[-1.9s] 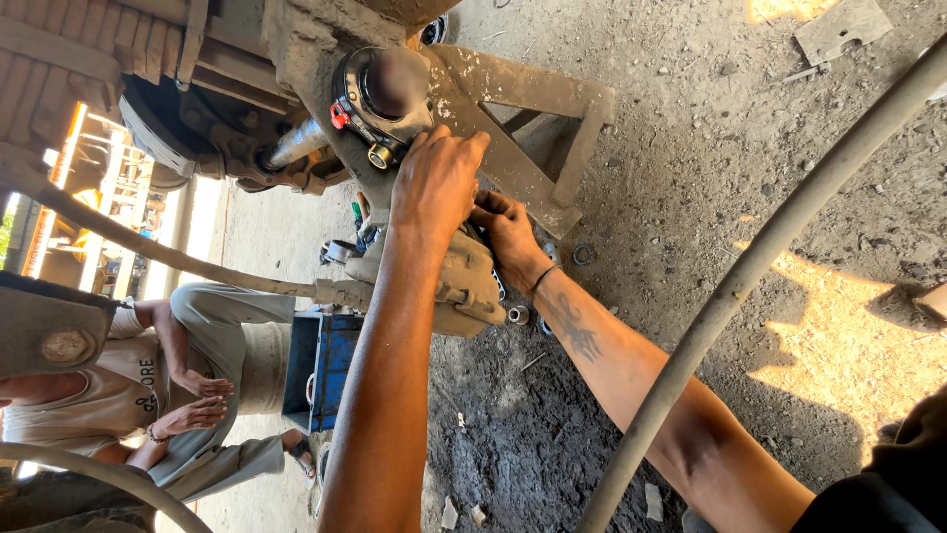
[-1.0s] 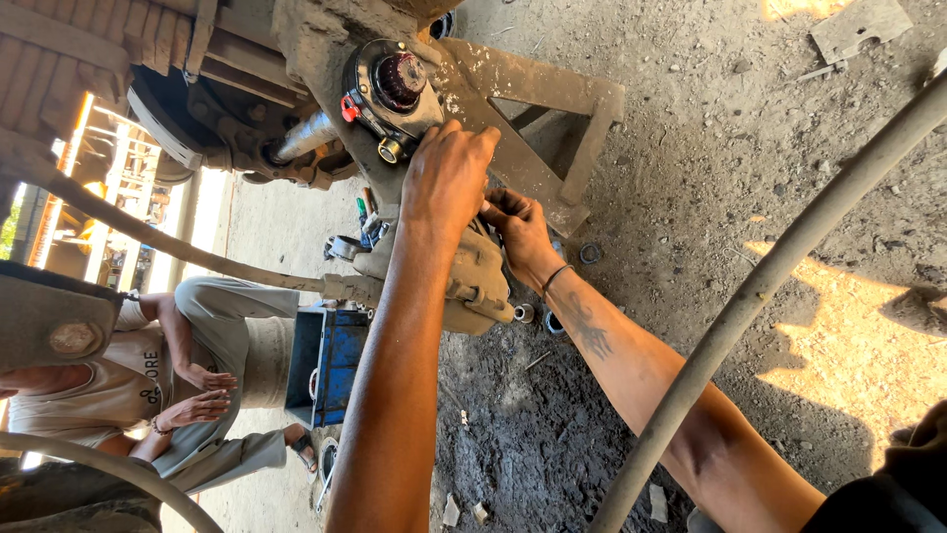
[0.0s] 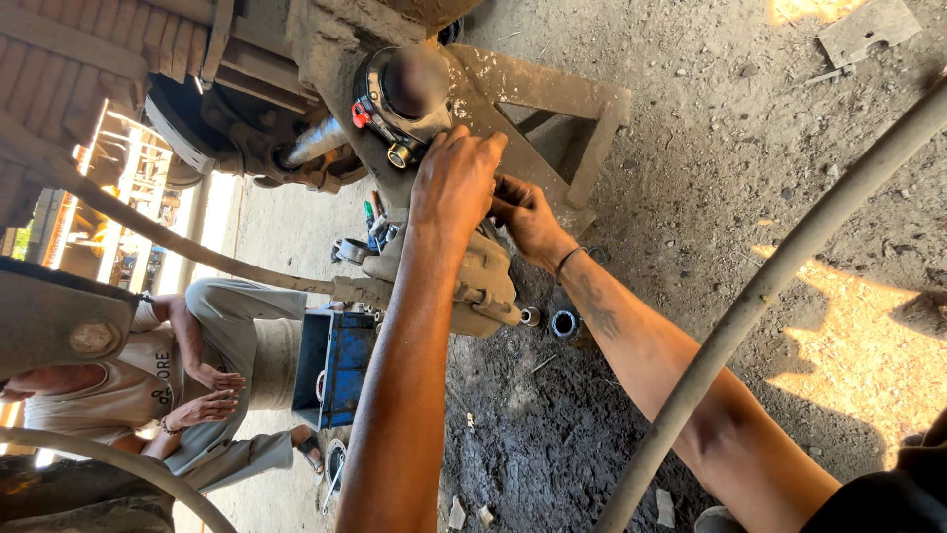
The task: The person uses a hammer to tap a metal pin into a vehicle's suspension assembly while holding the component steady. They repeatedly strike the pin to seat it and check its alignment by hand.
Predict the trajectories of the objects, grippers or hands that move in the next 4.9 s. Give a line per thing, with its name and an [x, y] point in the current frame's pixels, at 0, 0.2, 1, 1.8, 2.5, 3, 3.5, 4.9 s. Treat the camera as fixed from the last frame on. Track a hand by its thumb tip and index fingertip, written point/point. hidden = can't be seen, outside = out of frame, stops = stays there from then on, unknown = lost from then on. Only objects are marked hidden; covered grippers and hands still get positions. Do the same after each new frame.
right hand: [482, 200]/[478, 196] [488, 204]/[481, 195] [487, 207]/[476, 204] [492, 207]/[480, 203] [490, 208]/[478, 205] [493, 207]/[480, 205] [490, 207]/[479, 200] [496, 220]/[496, 219]

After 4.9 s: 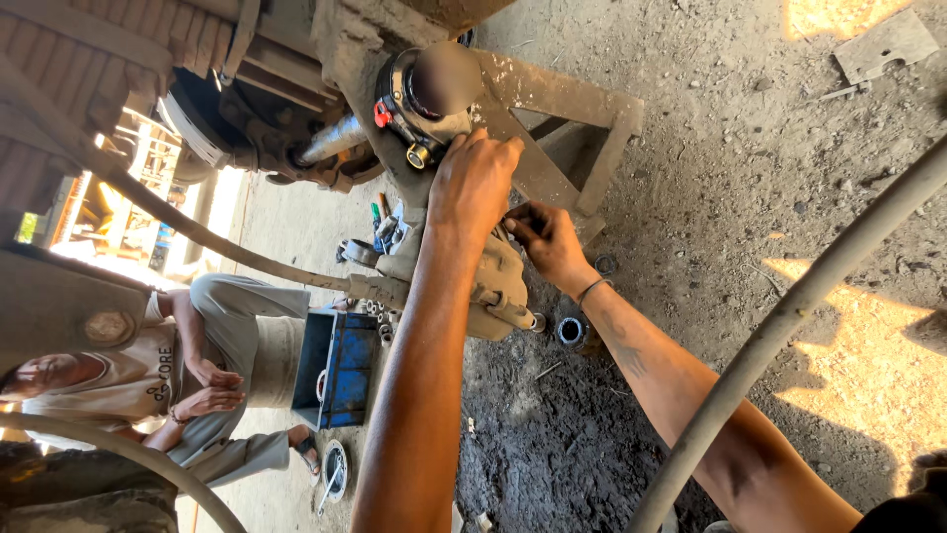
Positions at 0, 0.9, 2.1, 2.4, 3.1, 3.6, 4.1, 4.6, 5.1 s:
large steel socket: [537, 323] [537, 323] [537, 323] [537, 323] [537, 323] [541, 276] [545, 216] [551, 136] [555, 114]
left hand: [495, 175]/[509, 158] [505, 164]/[507, 119] [313, 225]/[216, 272] [295, 210]/[215, 247] [286, 240]/[231, 254] [317, 232]/[251, 244] [319, 242]/[256, 254] [302, 257]/[232, 271] [306, 253]/[242, 264]
right hand: [508, 222]/[507, 221] [487, 149]/[476, 132] [506, 120]/[493, 138] [603, 183]/[596, 199] [555, 372]/[558, 366] [505, 333]/[495, 321] [523, 302]/[525, 273] [554, 140]/[554, 111] [526, 115]/[541, 89]

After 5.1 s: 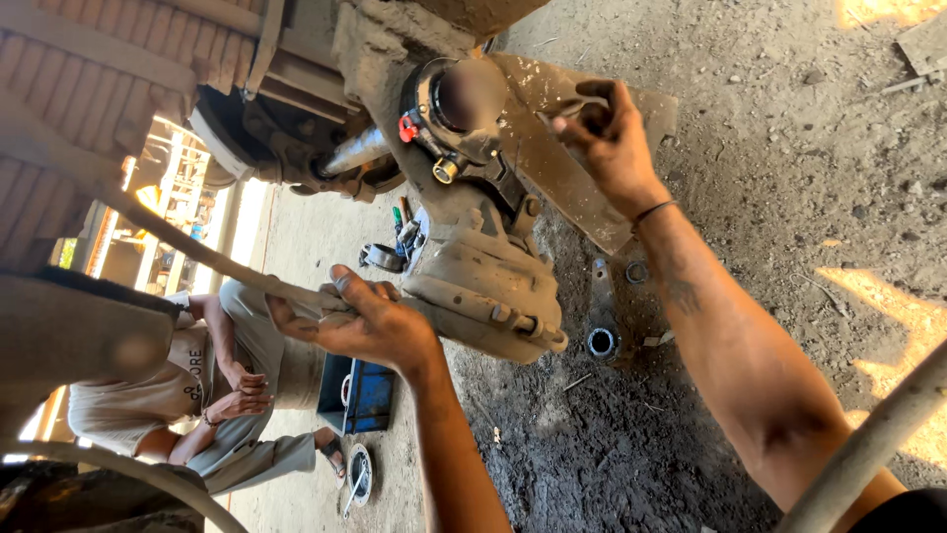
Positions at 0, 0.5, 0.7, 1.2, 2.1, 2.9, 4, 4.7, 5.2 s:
large steel socket: [587, 118] [538, 88] [527, 132] [566, 119] [583, 158] [568, 214] [552, 135] [526, 152] [544, 145]
left hand: [340, 270]/[276, 281] [340, 271]/[283, 281] [339, 273]/[281, 282] [337, 271]/[284, 282] [387, 336]/[371, 319] [605, 326]/[604, 304] [520, 187]/[536, 178] [521, 195]/[528, 185] [520, 191]/[521, 181]
right hand: [559, 121]/[573, 94] [543, 86]/[543, 62] [536, 116]/[527, 120] [566, 90]/[559, 90] [595, 138]/[583, 140] [560, 185]/[550, 198] [564, 117]/[549, 123] [538, 141]/[531, 127] [544, 143]/[539, 127]

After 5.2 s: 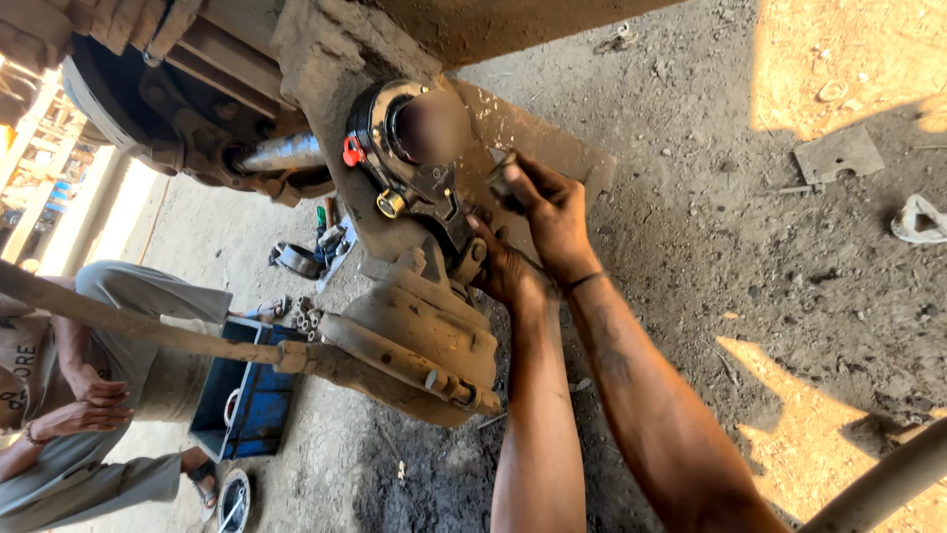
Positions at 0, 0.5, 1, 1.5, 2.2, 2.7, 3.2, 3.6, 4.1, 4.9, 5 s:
large steel socket: [505, 178] [487, 175] [489, 169] [466, 179] [490, 172] [465, 178] [470, 159] [503, 169] hidden hidden hidden
left hand: [475, 220]/[477, 209] [475, 219]/[480, 212] [473, 220]/[481, 212] [473, 224]/[483, 214] [477, 226]/[487, 217] [471, 225]/[487, 208] [470, 230]/[485, 210] [469, 229]/[486, 209] [479, 230]/[487, 205] [593, 436]/[594, 393] [592, 451]/[587, 401]
right hand: [505, 177]/[502, 159] [494, 176]/[491, 158] [493, 178]/[490, 158] [487, 176]/[482, 148] [502, 177]/[496, 155] [478, 180]/[474, 154] [477, 173]/[477, 139] [512, 175]/[508, 151] [511, 208]/[502, 215] [462, 189]/[449, 182] [462, 190]/[449, 182]

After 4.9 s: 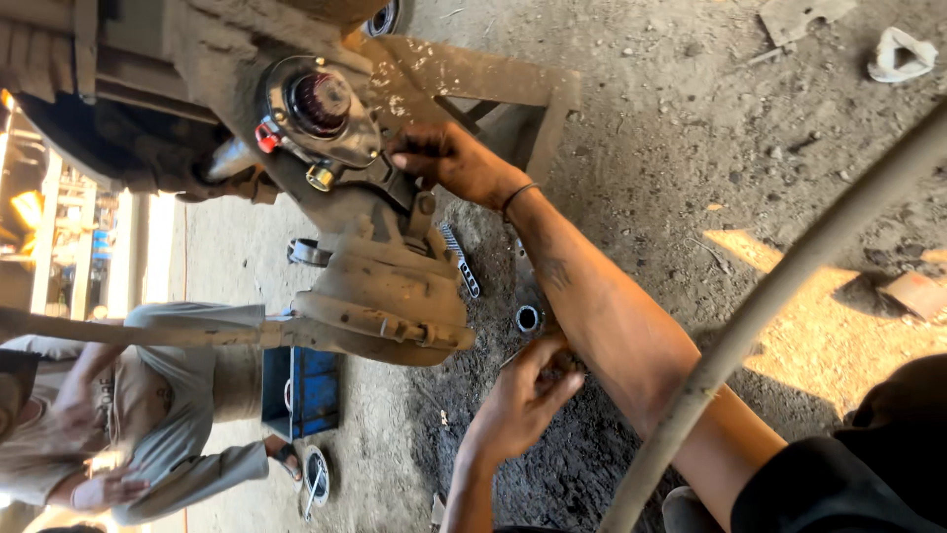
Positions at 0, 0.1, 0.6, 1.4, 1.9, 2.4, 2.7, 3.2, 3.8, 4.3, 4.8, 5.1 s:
silver wrench: [460, 261] [460, 261] [460, 261] [460, 261] [460, 261] [460, 261] [460, 261] [470, 268] [481, 256] [489, 246] hidden hidden
left hand: [577, 373]/[575, 333] [576, 387]/[568, 341] [582, 378]/[560, 321] [579, 375]/[559, 313] [581, 376]/[559, 316] [582, 378]/[561, 318] [583, 377]/[563, 316] [580, 375]/[556, 323] [573, 373]/[549, 325] [580, 371]/[559, 314] [569, 376]/[549, 321] [555, 381]/[532, 329]
right hand: [399, 162]/[387, 158] [400, 163]/[387, 159] [405, 140]/[400, 146] [413, 161]/[406, 158] [404, 158]/[394, 155] [399, 157]/[390, 156] [437, 163]/[432, 166] [455, 234]/[450, 231] [450, 227]/[446, 216] [475, 206]/[474, 200] [470, 207]/[470, 211] [510, 207]/[504, 215]

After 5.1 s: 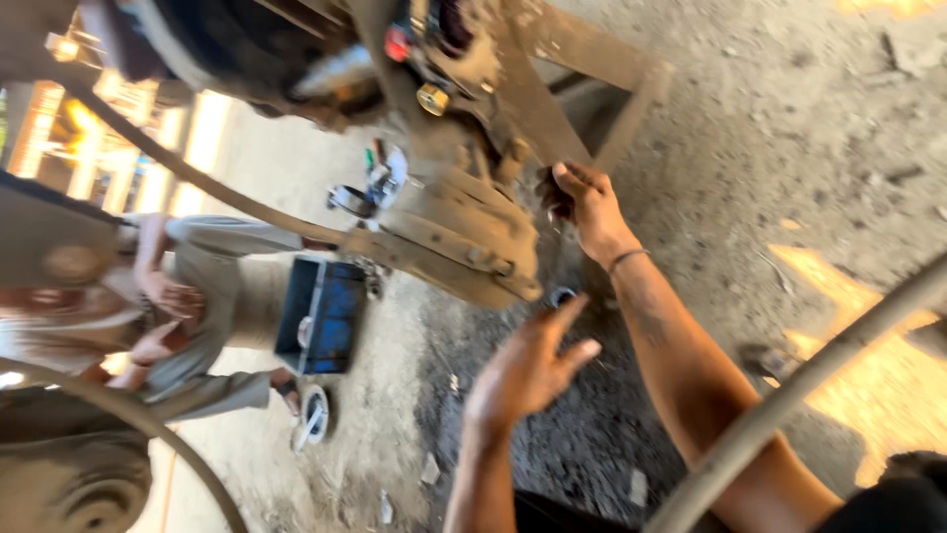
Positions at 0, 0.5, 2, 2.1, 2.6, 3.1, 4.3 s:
silver wrench: hidden hidden [532, 204] [524, 194] [534, 190] [538, 197] [564, 215]
left hand: [597, 341]/[577, 290] [520, 319]/[502, 287] [401, 330]/[390, 304] [402, 331]/[391, 307] [404, 333]/[394, 308] [407, 330]/[399, 309] [386, 332]/[370, 324]
right hand: [565, 170]/[555, 179] [599, 315]/[617, 292] [534, 176]/[526, 174] [529, 173]/[521, 175] [537, 164]/[528, 165] [543, 175]/[537, 176] [559, 219]/[553, 221]

